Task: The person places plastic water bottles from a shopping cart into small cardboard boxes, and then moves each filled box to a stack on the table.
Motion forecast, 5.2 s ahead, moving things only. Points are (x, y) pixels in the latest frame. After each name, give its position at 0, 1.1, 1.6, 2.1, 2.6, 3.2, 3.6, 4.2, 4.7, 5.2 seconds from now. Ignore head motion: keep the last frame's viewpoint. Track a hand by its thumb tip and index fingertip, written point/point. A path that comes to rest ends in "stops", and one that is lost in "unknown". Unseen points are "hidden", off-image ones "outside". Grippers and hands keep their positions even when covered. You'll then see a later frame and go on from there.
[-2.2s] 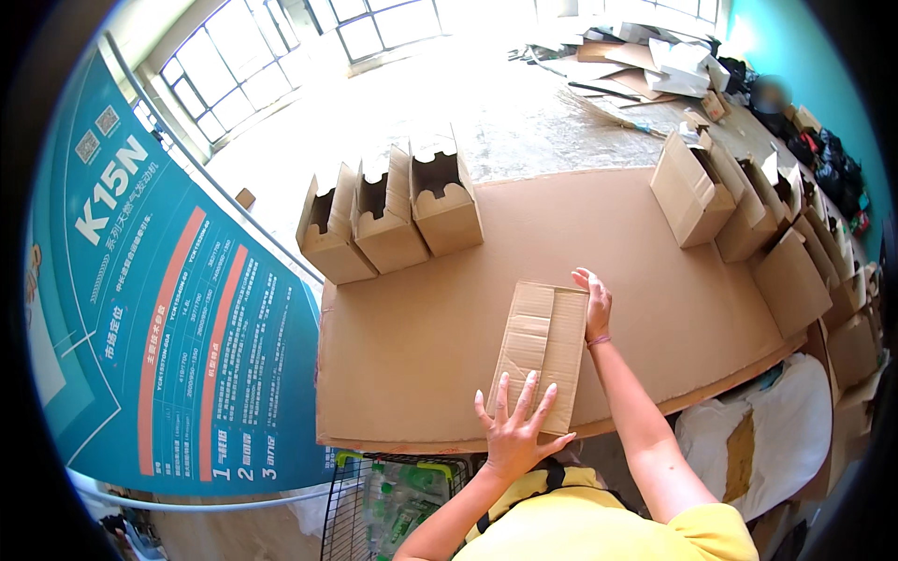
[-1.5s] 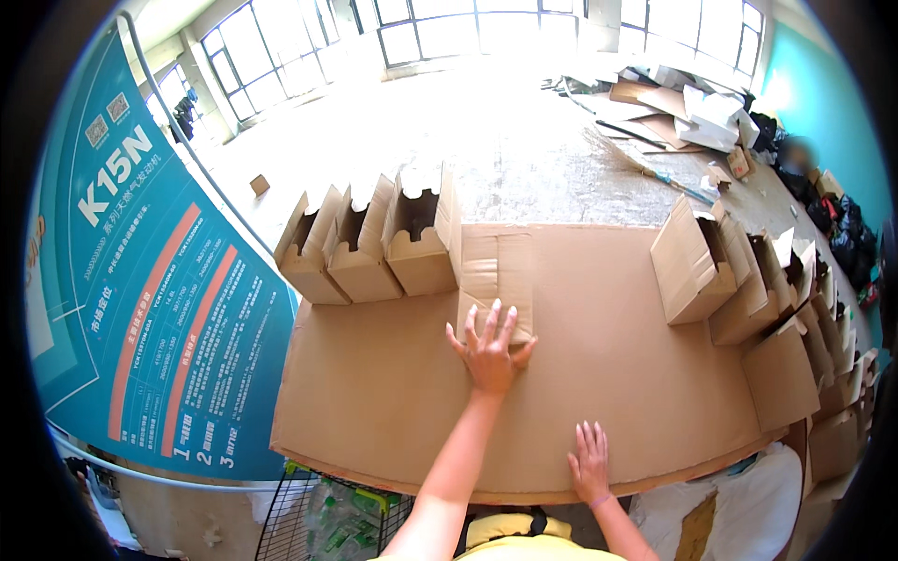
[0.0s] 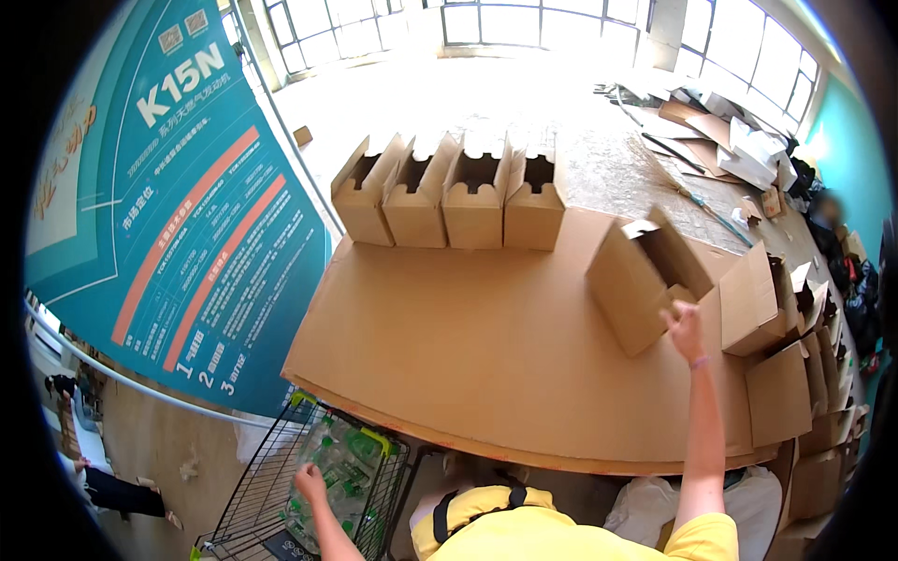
small cardboard box: (645, 280) (518, 360) (521, 387) (515, 391) (522, 396) (518, 389) (516, 380) stops
clear water bottle with green cap: hidden (376, 524) (347, 519) (298, 390) (517, 394) (499, 382) (514, 384) stops
clear water bottle with green cap: hidden hidden hidden hidden hidden hidden hidden hidden (332, 462) (298, 429)
left hand: (317, 467)/(314, 463) (387, 532)/(383, 519) (367, 522)/(357, 511) (267, 425)/(256, 377) (529, 411)/(536, 401) (534, 400)/(533, 398) (334, 372)/(336, 368) (349, 446)/(339, 448) (347, 447)/(337, 449) (278, 417)/(273, 415)
right hand: (661, 315)/(670, 314) (572, 430)/(579, 428) (584, 456)/(581, 456) (563, 451)/(564, 451) (559, 456)/(561, 454) (555, 456)/(557, 454) (567, 445)/(573, 441) (574, 449)/(577, 446) (571, 452)/(574, 451) (564, 452)/(564, 450)

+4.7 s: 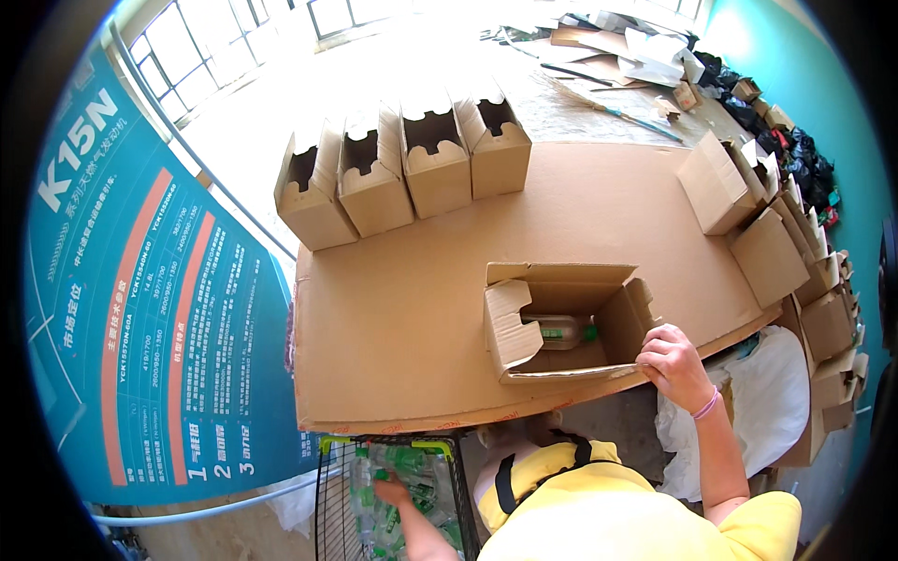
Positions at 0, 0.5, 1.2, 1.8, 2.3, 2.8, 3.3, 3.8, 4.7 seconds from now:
small cardboard box: (565, 324) (569, 321) (579, 324) (572, 327) (582, 320) (568, 326) (564, 328) (577, 265) (592, 182)
clear water bottle with green cap: (383, 491) (355, 480) (571, 333) (577, 342) (583, 350) hidden hidden hidden hidden
left hand: (389, 468)/(381, 475) (328, 480)/(320, 480) (589, 349)/(586, 325) (571, 370)/(561, 369) (561, 346)/(537, 306) (524, 269)/(507, 237) (544, 414)/(555, 354) (617, 321)/(604, 286) (619, 245)/(596, 193)
right hand: (640, 368)/(643, 365) (635, 371)/(635, 368) (635, 369)/(635, 368) (630, 375)/(629, 373) (639, 360)/(657, 317) (619, 329)/(635, 300) (625, 282)/(610, 281) (618, 225)/(598, 216) (619, 220)/(608, 201)

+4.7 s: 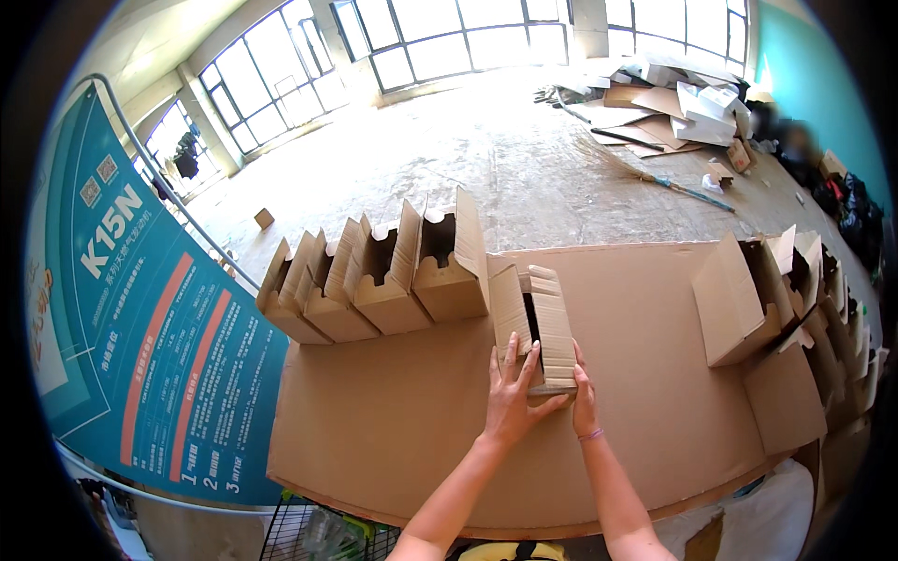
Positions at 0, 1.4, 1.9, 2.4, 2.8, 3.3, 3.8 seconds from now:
small cardboard box: (532, 330) (515, 273) stops
small cardboard box: (738, 300) (744, 304) (621, 355) (415, 486) (407, 498) (422, 490) (426, 497)
clear water bottle with green cap: hidden hidden hidden hidden hidden (362, 539) (247, 526)
left hand: (563, 398)/(535, 343) (513, 346)/(509, 310) (335, 482)/(335, 476) outside (374, 522)/(380, 525) (353, 528)/(364, 529) (259, 550)/(258, 509)
right hand: (573, 367)/(573, 339) (734, 295)/(753, 274) (637, 403)/(642, 403) (483, 531)/(481, 528) (482, 548)/(477, 545) (496, 544)/(490, 534) (508, 542)/(506, 540)

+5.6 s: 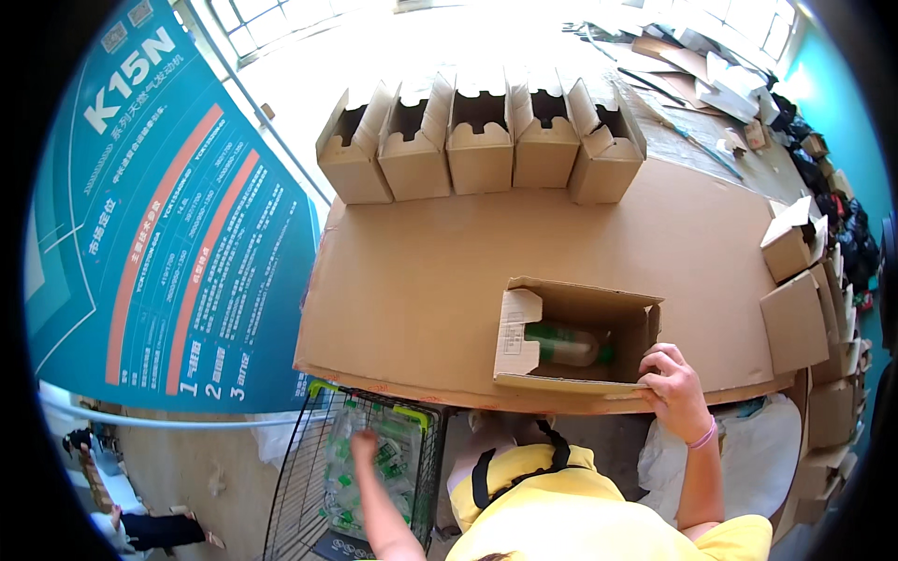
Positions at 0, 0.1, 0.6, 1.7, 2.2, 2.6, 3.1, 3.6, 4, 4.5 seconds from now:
small cardboard box: (578, 337) (585, 338) (580, 343) (605, 341) (620, 340) (609, 335) (585, 342) (573, 344) (586, 343) (581, 332)
clear water bottle with green cap: hidden (401, 435) (407, 430) (608, 329) (550, 371) (601, 367) hidden hidden hidden hidden
left hand: (376, 429)/(368, 425) (421, 457)/(402, 443) (438, 457)/(413, 444) (614, 367)/(610, 310) (544, 383)/(550, 367) (604, 348)/(595, 330) (527, 358)/(513, 331) (556, 319)/(561, 277) (535, 382)/(581, 323) (535, 384)/(568, 316)
right hand: (642, 391)/(647, 387) (646, 393)/(649, 390) (647, 396)/(650, 391) (630, 394)/(636, 394) (622, 394)/(629, 398) (628, 390)/(647, 352) (623, 383)/(632, 359) (632, 355)/(644, 337) (642, 347)/(642, 330) (646, 338)/(634, 325)

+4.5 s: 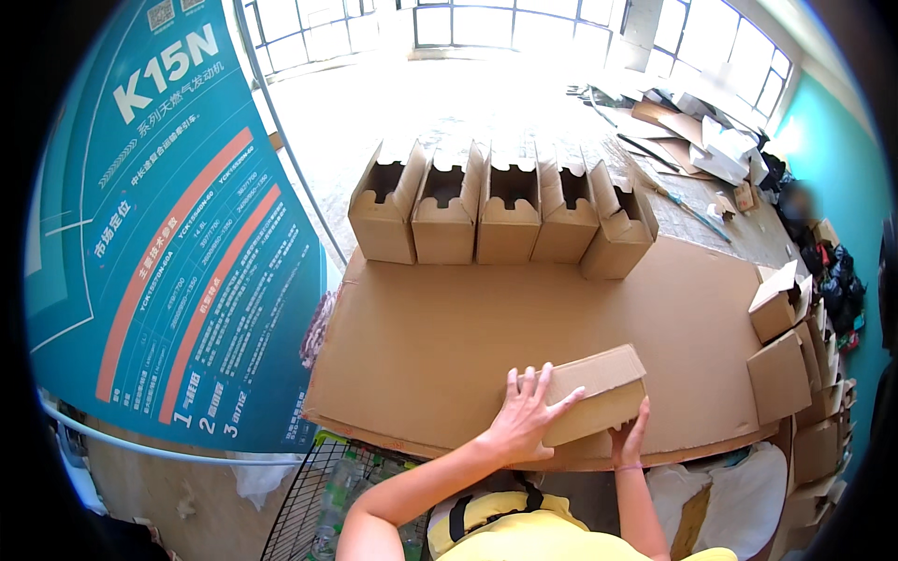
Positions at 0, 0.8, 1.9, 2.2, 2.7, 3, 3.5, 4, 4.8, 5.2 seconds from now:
small cardboard box: (589, 398) (361, 292) (369, 290) (356, 287) stops
small cardboard box: (782, 376) (782, 376) (782, 376) (781, 377) (678, 366) (584, 408) (559, 410) (575, 408) (604, 424) (594, 421)
clear water bottle with green cap: hidden hidden hidden hidden hidden hidden hidden (394, 524) (617, 417) (560, 415)
left hand: (549, 446)/(584, 386) (385, 344)/(360, 302) (346, 333)/(329, 301) (328, 380)/(318, 362) (345, 478)/(343, 474) (375, 514)/(373, 511) (378, 516)/(369, 503) (408, 526)/(399, 530) (599, 444)/(600, 403) (551, 416)/(558, 407)
right hand: (645, 402)/(632, 389) (390, 299)/(399, 299) (781, 385)/(801, 369) (778, 385)/(784, 378) (680, 403)/(690, 402) (612, 442)/(621, 441) (635, 444)/(630, 426) (627, 453)/(632, 448) (635, 472)/(647, 465) (626, 473)/(633, 468)

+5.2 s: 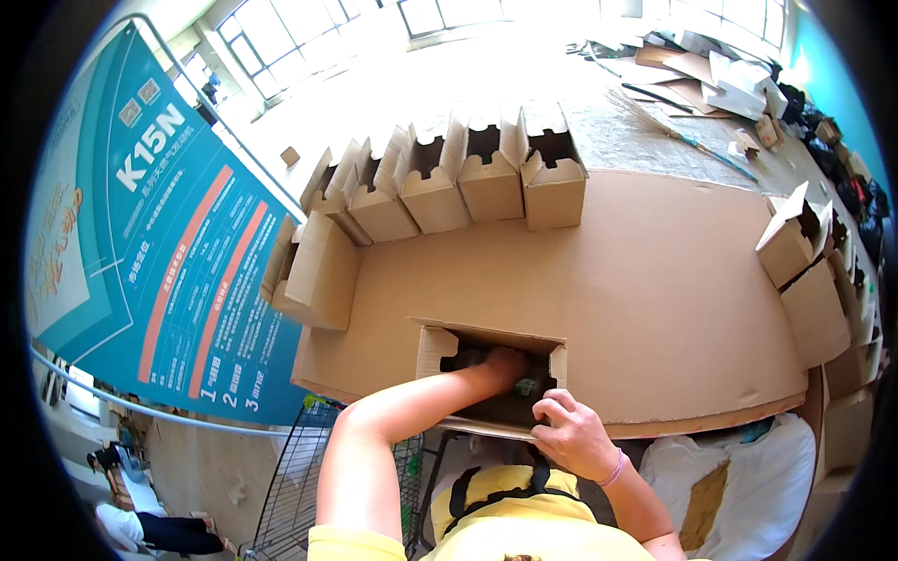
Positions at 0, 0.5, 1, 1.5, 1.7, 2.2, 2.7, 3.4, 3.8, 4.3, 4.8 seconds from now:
clear water bottle with green cap: hidden hidden (342, 453) (353, 448) (363, 452) (362, 459) (363, 349) (488, 401) (505, 406) (477, 393) hidden
left hand: (506, 377)/(515, 368) (465, 346)/(466, 323) (362, 460)/(351, 456) (357, 461)/(344, 451) (371, 462)/(351, 449) (374, 470)/(358, 463) (394, 400)/(383, 311) (482, 424)/(500, 406) (500, 403)/(505, 404) (446, 402)/(444, 368) (474, 339)/(480, 326)
right hand: (536, 442)/(542, 437) (551, 423)/(555, 415) (566, 417)/(561, 405) (565, 430)/(559, 419) (556, 432)/(552, 424) (545, 429)/(548, 423) (549, 430)/(560, 423) (536, 437)/(544, 433) (541, 436)/(548, 431) (545, 416)/(566, 374) (580, 392)/(598, 373)

